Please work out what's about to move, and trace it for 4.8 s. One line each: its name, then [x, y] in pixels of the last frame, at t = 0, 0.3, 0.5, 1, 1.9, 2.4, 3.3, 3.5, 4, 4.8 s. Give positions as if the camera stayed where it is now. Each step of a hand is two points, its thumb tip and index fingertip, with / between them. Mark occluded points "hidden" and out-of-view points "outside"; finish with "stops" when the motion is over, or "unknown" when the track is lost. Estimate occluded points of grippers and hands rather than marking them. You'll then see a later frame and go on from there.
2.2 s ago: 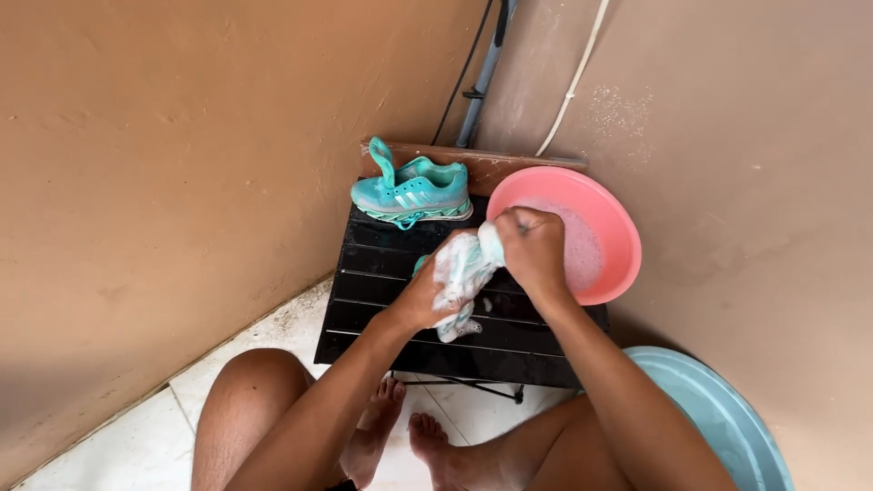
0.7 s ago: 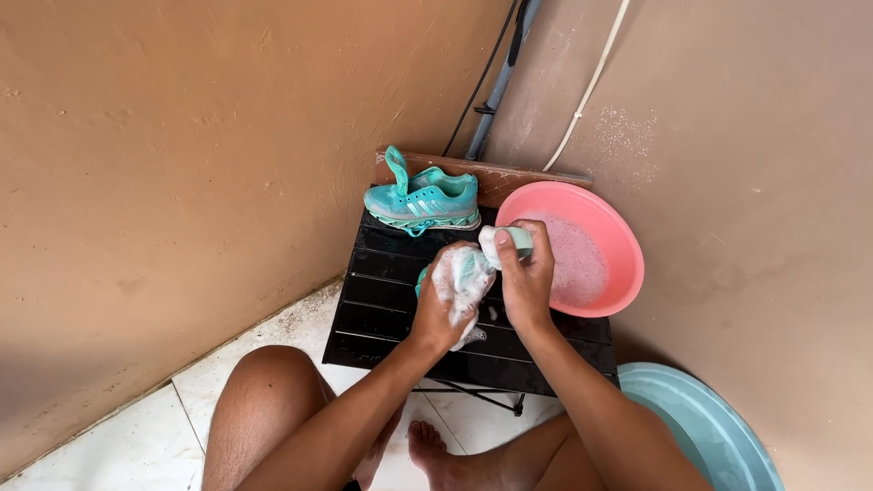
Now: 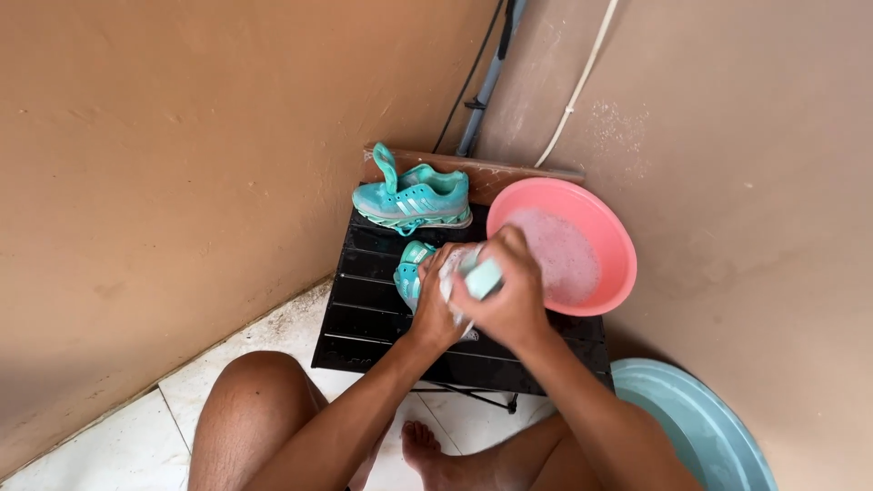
pale mint scrub brush: [482, 278] [482, 278] [513, 238] [506, 251] [511, 239] [496, 248] [482, 265] [520, 232] [480, 268] [502, 218]
left hand: [490, 281]/[483, 255] [488, 298]/[475, 264] [495, 284]/[478, 281] [489, 288]/[479, 285] [481, 279]/[476, 260] [482, 276]/[470, 259] [486, 298]/[481, 267] [491, 289]/[489, 268] [471, 287]/[470, 238] [482, 285]/[477, 260]
right hand: [456, 275]/[480, 268] [452, 273]/[482, 269] [494, 234]/[517, 236] [483, 245]/[506, 239] [492, 228]/[510, 235] [502, 216]/[503, 236] [455, 268]/[478, 255] [498, 232]/[522, 228] [450, 267]/[480, 257] [478, 211]/[505, 211]

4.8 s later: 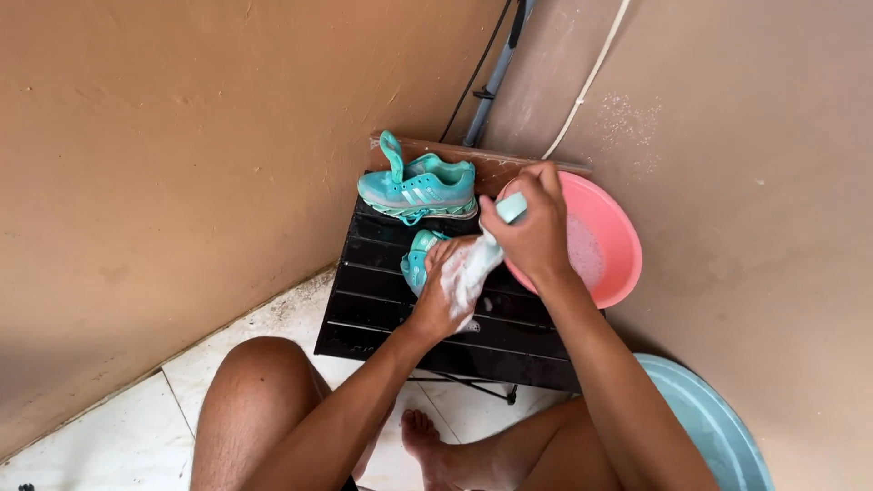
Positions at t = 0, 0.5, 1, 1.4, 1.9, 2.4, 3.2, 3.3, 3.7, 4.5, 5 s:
pale mint scrub brush: [509, 209] [523, 225] [478, 271] [505, 236] [474, 263] [501, 230] [514, 231] [481, 272] [505, 241] [517, 229] [535, 239]
left hand: [486, 276]/[482, 251] [502, 283]/[488, 262] [488, 271]/[482, 252] [487, 275]/[481, 256] [488, 278]/[470, 246] [493, 279]/[487, 268] [492, 262]/[488, 239] [482, 261]/[473, 227] [492, 261]/[491, 228] [490, 259]/[481, 230] [423, 245]/[401, 222]
right hand: [485, 201]/[512, 201] [496, 222]/[531, 217] [452, 272]/[479, 257] [480, 235]/[510, 227] [447, 264]/[476, 252] [476, 227]/[508, 218] [490, 224]/[518, 223] [451, 272]/[484, 261] [483, 234]/[504, 233] [513, 210]/[512, 222] [535, 220]/[548, 231]

